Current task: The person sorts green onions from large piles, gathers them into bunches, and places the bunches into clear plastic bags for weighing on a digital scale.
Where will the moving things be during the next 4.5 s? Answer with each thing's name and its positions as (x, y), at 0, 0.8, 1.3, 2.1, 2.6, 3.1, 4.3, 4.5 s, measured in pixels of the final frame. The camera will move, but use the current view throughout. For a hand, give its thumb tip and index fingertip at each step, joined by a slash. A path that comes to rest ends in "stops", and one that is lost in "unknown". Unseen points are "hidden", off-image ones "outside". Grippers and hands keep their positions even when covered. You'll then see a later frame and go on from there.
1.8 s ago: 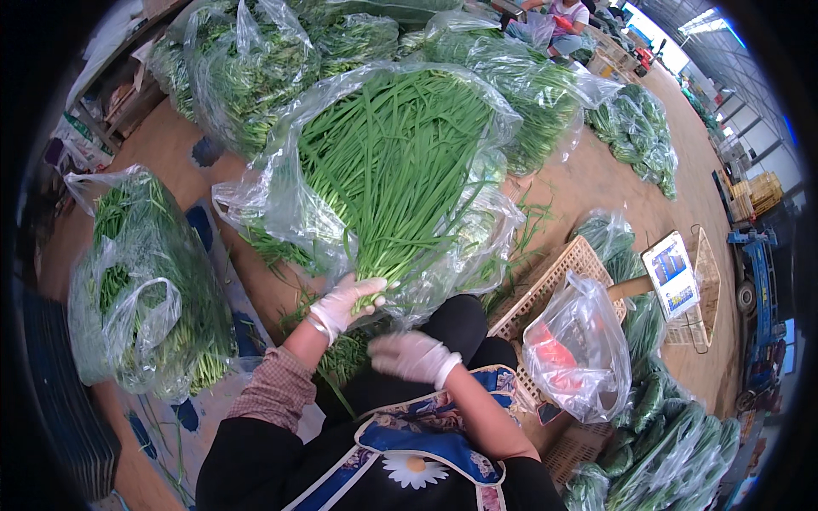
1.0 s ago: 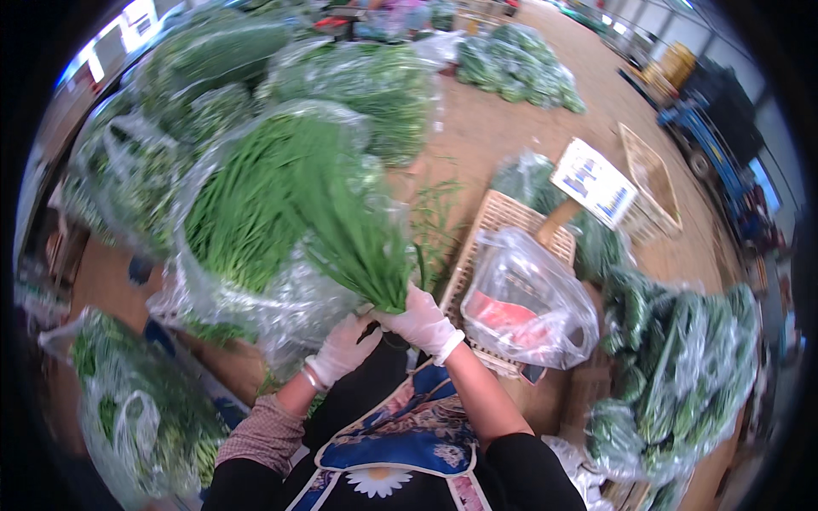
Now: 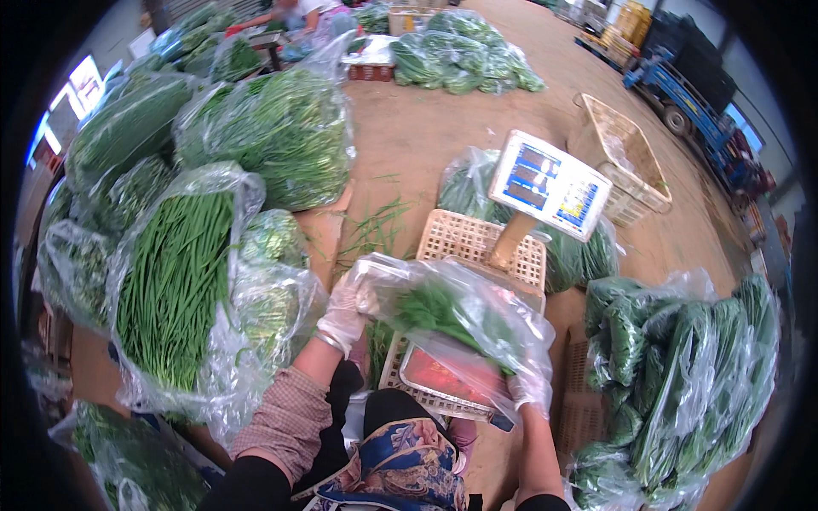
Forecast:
bunch of green onions: (454, 319) (485, 339) stops
clear plastic bag: (454, 319) (460, 335) (463, 355) (463, 355) (463, 355) (463, 355) (493, 328) (477, 330)
small bunch of green onions: hidden hidden (172, 318) (225, 307) (236, 314) (257, 318) (499, 327) (479, 346)
left hand: (363, 268)/(380, 266) (165, 376)/(144, 368) (179, 364)/(153, 345) (184, 360)/(177, 356) (253, 405)/(237, 375) (242, 478)/(243, 474) (384, 318)/(381, 283) (266, 301)/(224, 268)
right hand: (512, 367)/(525, 353) (437, 387)/(442, 360) (347, 407)/(340, 380) (256, 377)/(252, 367) (262, 372)/(259, 366) (271, 368)/(266, 370) (521, 366)/(538, 346) (503, 380)/(515, 355)

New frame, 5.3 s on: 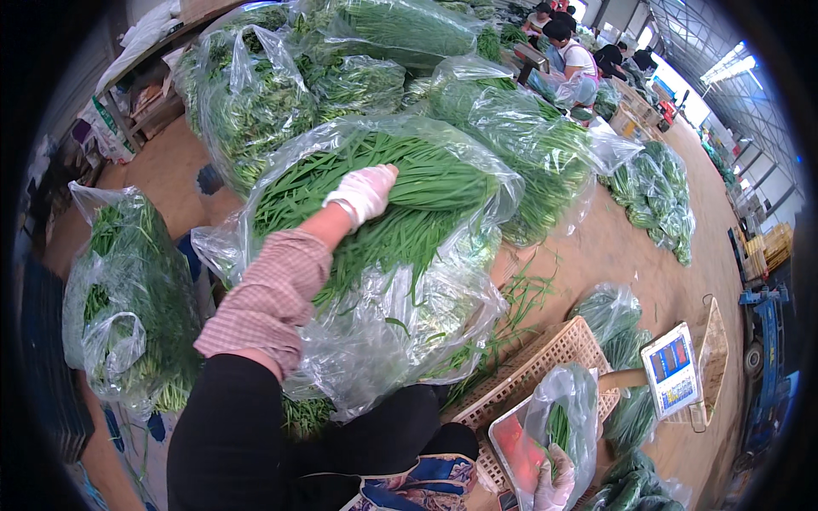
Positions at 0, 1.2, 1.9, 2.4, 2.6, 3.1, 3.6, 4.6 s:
clear plastic bag: (562, 428) (555, 447) stops
bunch of green onions: (432, 183) (341, 302) (322, 316) (342, 332) (315, 319) (306, 349) (323, 340) (335, 335)
left hand: (379, 187)/(388, 180) (369, 341)/(378, 332) (347, 376)/(358, 358) (326, 378)/(346, 368) (340, 391)/(360, 369) (320, 377)/(348, 375) (329, 383)/(351, 382) (356, 396)/(361, 377)
right hand: (547, 464)/(557, 450) (394, 361)/(417, 346) (352, 387)/(397, 339) (410, 356)/(406, 351) (345, 404)/(353, 371) (355, 403)/(385, 375) (350, 402)/(380, 375) (379, 380)/(394, 353)

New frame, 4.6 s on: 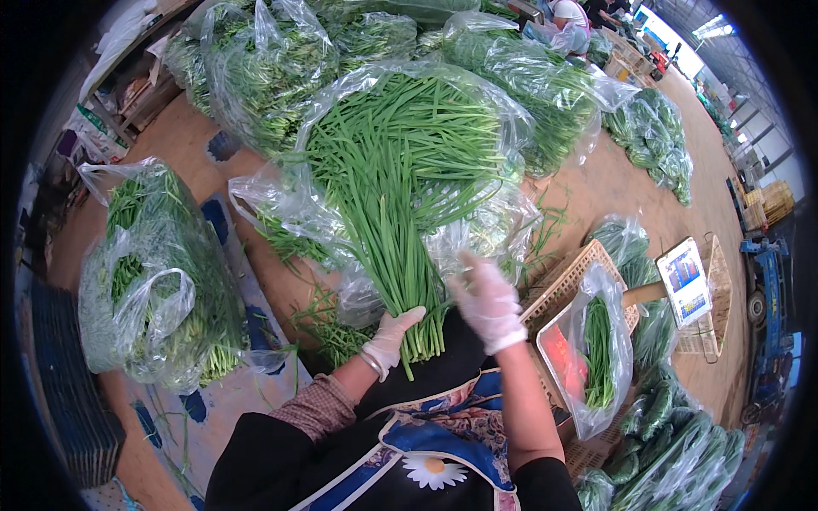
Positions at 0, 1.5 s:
bunch of green onions: (394, 255) (430, 236)
left hand: (422, 311)/(420, 295) (463, 342)/(450, 299)
right hand: (453, 281)/(464, 253) (415, 334)/(436, 272)

